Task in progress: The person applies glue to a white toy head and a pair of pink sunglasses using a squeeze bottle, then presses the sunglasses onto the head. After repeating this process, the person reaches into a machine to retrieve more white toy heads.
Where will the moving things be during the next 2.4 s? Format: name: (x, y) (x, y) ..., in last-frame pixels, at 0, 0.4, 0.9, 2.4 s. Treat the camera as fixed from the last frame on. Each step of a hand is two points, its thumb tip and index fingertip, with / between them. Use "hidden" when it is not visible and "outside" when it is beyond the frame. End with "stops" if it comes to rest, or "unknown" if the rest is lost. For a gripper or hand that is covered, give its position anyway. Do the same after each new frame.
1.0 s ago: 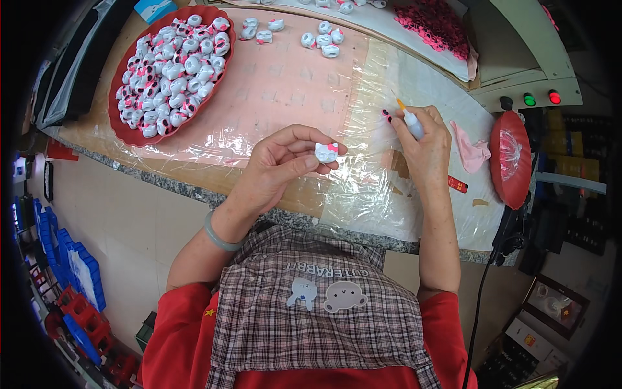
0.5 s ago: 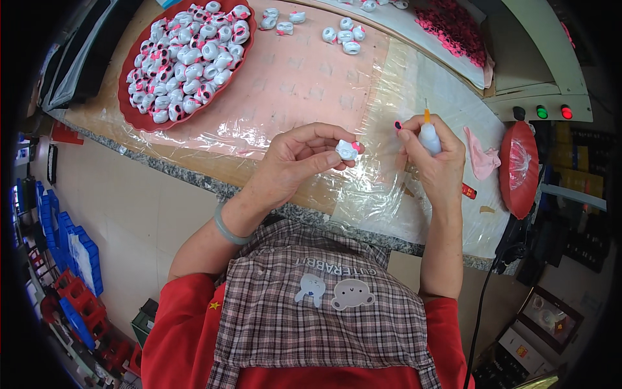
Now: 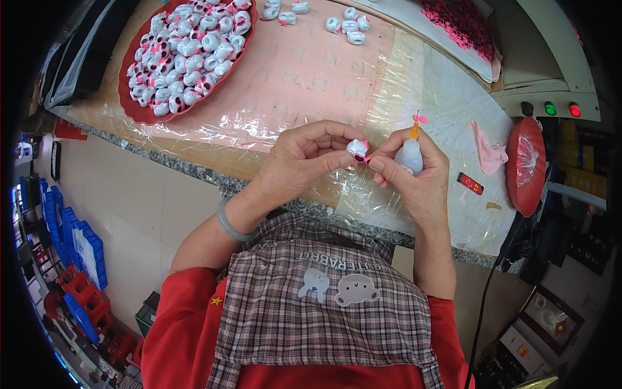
glue squeeze bottle with orange nozzle: (409, 156) (408, 154) (395, 162) (384, 164)
right hand: (373, 158)/(383, 151) (372, 156)/(384, 149) (362, 160)/(379, 149) (359, 156)/(369, 146)

